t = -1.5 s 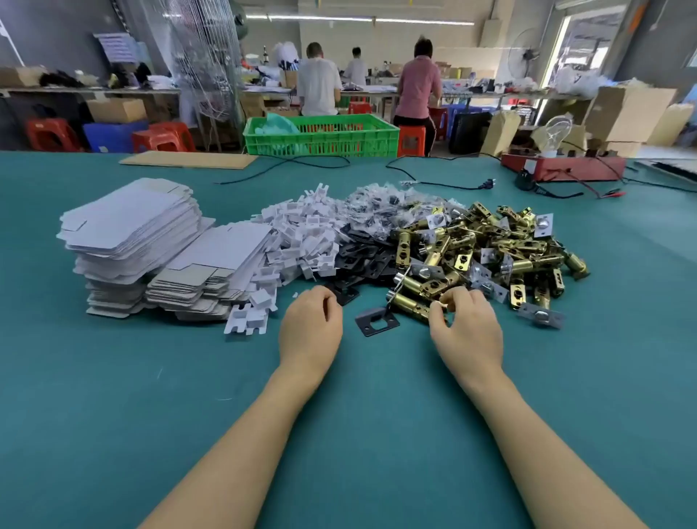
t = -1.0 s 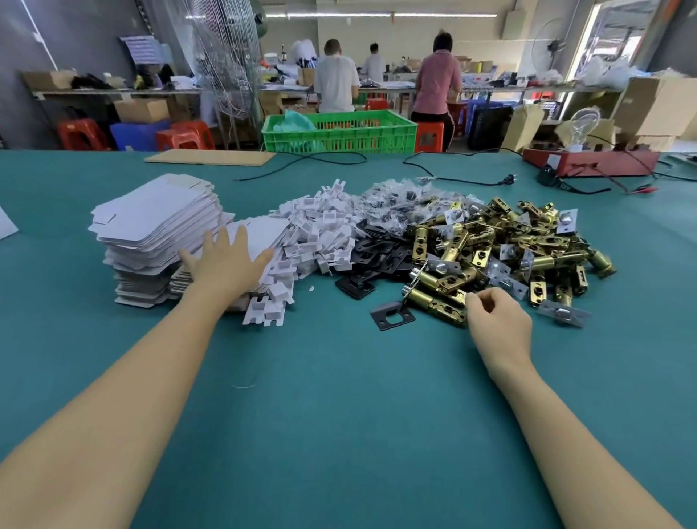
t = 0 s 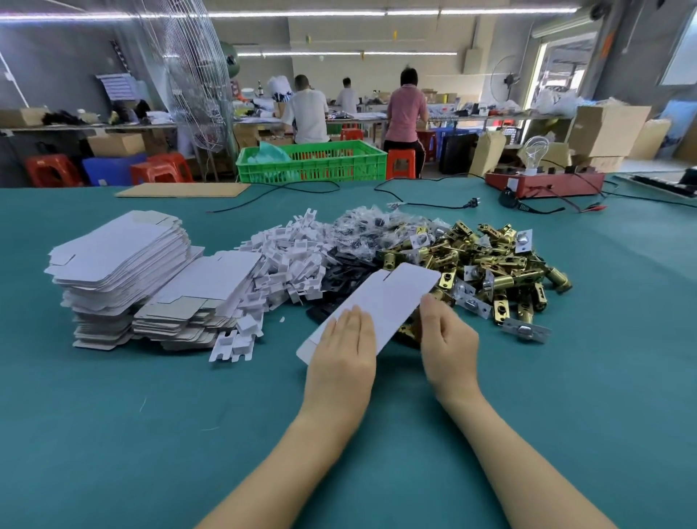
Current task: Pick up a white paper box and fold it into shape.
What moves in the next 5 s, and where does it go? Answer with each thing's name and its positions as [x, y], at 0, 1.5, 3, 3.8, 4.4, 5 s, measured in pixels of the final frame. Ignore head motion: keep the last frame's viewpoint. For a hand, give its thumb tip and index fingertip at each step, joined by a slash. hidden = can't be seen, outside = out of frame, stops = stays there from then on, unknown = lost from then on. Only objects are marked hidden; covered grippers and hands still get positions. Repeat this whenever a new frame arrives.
white paper box: [372, 309] [395, 308] [343, 301] [345, 299] [344, 307] [355, 302]
left hand: [351, 348]/[357, 329] [364, 336]/[350, 301] [333, 320]/[327, 303] [349, 309]/[342, 300] [348, 309]/[352, 306] [365, 315]/[358, 291]
right hand: [423, 294]/[424, 333] [409, 300]/[400, 293] [366, 344]/[364, 316] [393, 338]/[389, 279] [402, 339]/[379, 292] [384, 305]/[369, 305]

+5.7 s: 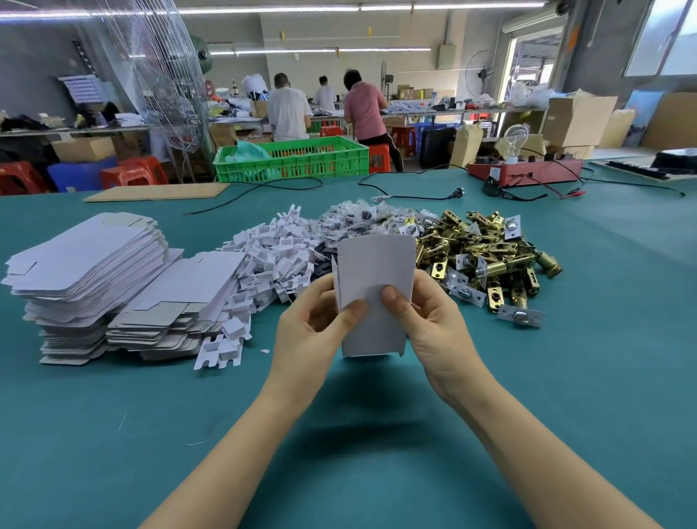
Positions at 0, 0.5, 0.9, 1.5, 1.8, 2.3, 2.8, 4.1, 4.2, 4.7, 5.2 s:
white paper box: [375, 294] [388, 294] [394, 291] [387, 293] [382, 289] [389, 302] [394, 303] [387, 314] [388, 315] [387, 318] [394, 322]
left hand: [363, 304]/[358, 278] [375, 295]/[379, 279] [384, 308]/[382, 278] [359, 308]/[346, 294] [385, 332]/[375, 297] [381, 316]/[351, 259] [380, 320]/[362, 264] [383, 315]/[370, 273] [381, 316]/[369, 275] [379, 318]/[368, 272] [378, 311]/[376, 272]
right hand: [381, 289]/[376, 273] [390, 286]/[393, 261] [401, 290]/[398, 273] [349, 310]/[346, 299] [380, 292]/[386, 316] [385, 287]/[391, 266] [426, 280]/[413, 288] [418, 280]/[420, 261] [419, 279]/[420, 261] [421, 276]/[409, 270] [426, 272]/[417, 275]

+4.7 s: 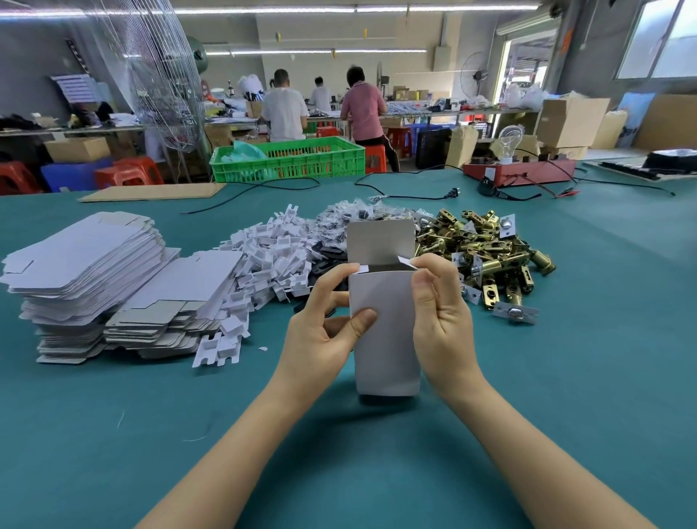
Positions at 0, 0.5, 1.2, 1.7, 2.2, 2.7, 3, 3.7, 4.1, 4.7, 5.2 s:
white paper box: [384, 314] [391, 318] [390, 330] [391, 336] [393, 335] [380, 340] stops
left hand: [376, 314]/[366, 268] [375, 307]/[373, 268] [381, 305]/[376, 265] [382, 306]/[378, 263] [386, 308]/[387, 266] [359, 268]/[360, 250] [365, 272]/[380, 269] [356, 269]/[378, 270] [350, 272]/[368, 275] [353, 270]/[371, 274] [352, 270]/[374, 270]
right hand: [417, 272]/[406, 266] [422, 268]/[414, 271] [415, 261]/[401, 264] [416, 261]/[409, 270] [419, 259]/[414, 255] [405, 270]/[392, 265] [407, 273]/[393, 267] [412, 269]/[395, 268] [403, 267]/[385, 265] [409, 270]/[410, 275] [395, 278]/[399, 264]

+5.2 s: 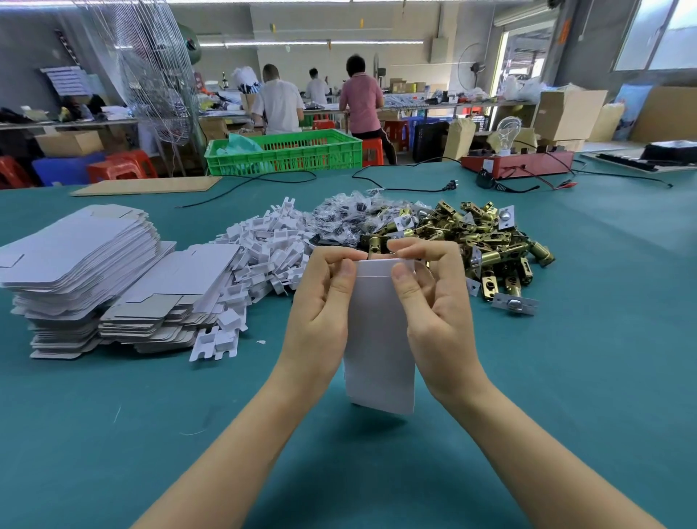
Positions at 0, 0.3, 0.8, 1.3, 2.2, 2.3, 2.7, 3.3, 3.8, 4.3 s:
white paper box: [380, 335] [380, 338] [381, 337] [390, 345] [393, 351] [399, 348] [351, 295] [391, 284] [364, 303] [363, 307]
left hand: [352, 260]/[374, 260] [367, 272]/[382, 267] [353, 262]/[372, 262] [358, 266]/[375, 267] [381, 286]/[381, 278] [391, 296]/[390, 279] [304, 257]/[296, 245] [368, 344]/[389, 331] [347, 313]/[349, 287] [360, 322]/[346, 304]
right hand: [395, 268]/[399, 254] [397, 267]/[401, 268] [399, 263]/[395, 258] [405, 264]/[399, 261] [407, 261]/[400, 266] [408, 262]/[403, 267] [389, 275]/[401, 265] [398, 286]/[383, 280] [374, 314]/[368, 279] [370, 305]/[365, 285]

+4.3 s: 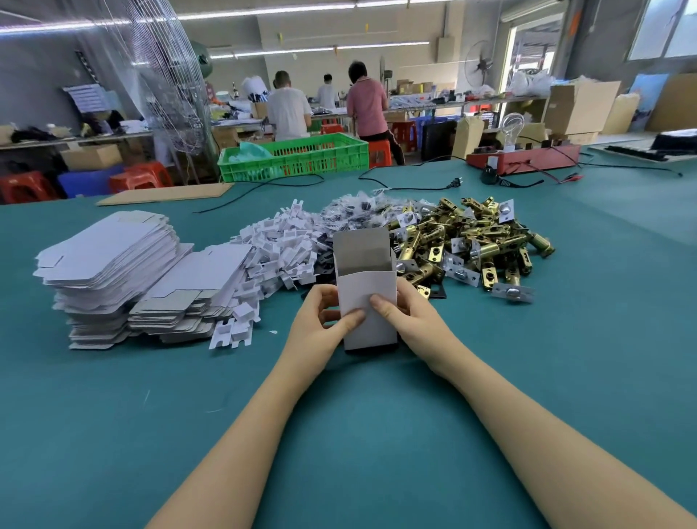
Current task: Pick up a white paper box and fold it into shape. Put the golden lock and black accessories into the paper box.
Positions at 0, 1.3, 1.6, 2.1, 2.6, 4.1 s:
white paper box: [366, 297] [338, 300] [343, 302] [342, 300] [341, 299] [374, 304]
golden lock latch: [419, 275] [419, 275] [419, 275] [430, 268] [448, 278] [371, 242]
left hand: [363, 310]/[349, 294] [349, 328]/[336, 295] [352, 332]/[338, 299] [354, 333]/[347, 303] [354, 326]/[346, 298] [382, 336]/[374, 307]
right hand: [371, 294]/[367, 276] [431, 284]/[421, 266] [415, 295]/[397, 271] [415, 290]/[420, 287] [459, 271]/[457, 282] [385, 203]/[399, 221]

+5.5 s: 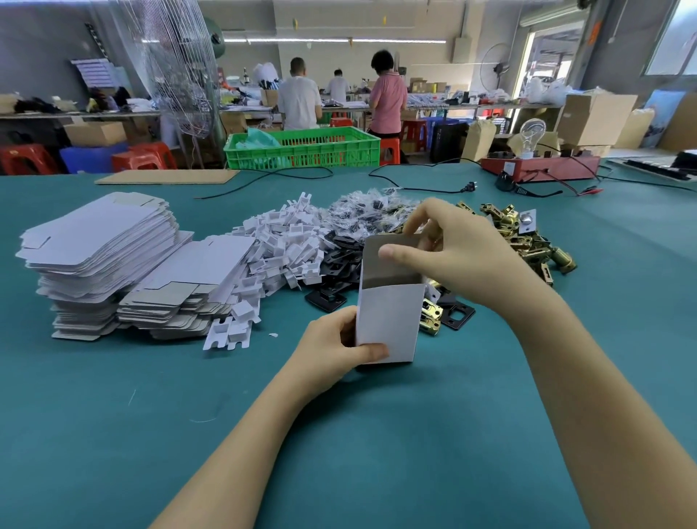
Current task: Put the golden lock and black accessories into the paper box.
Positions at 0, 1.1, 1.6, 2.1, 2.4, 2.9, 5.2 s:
white plastic insert: [244, 312] hidden [254, 313] [252, 283] [319, 247] hidden hidden
black strike plate: [455, 314] [455, 314] [455, 314] [455, 314] [455, 314] [455, 314] [372, 226]
left hand: [384, 353]/[385, 322] [262, 304]/[283, 291] [247, 321]/[254, 299] [232, 283]/[244, 283] [297, 243]/[296, 236] [363, 277]/[362, 283] [395, 340]/[390, 304]
right hand: [380, 246]/[402, 233] [370, 324]/[388, 296] [371, 323]/[391, 298] [371, 324]/[388, 296] [370, 326]/[388, 298] [370, 328]/[387, 300] [380, 236]/[383, 246]

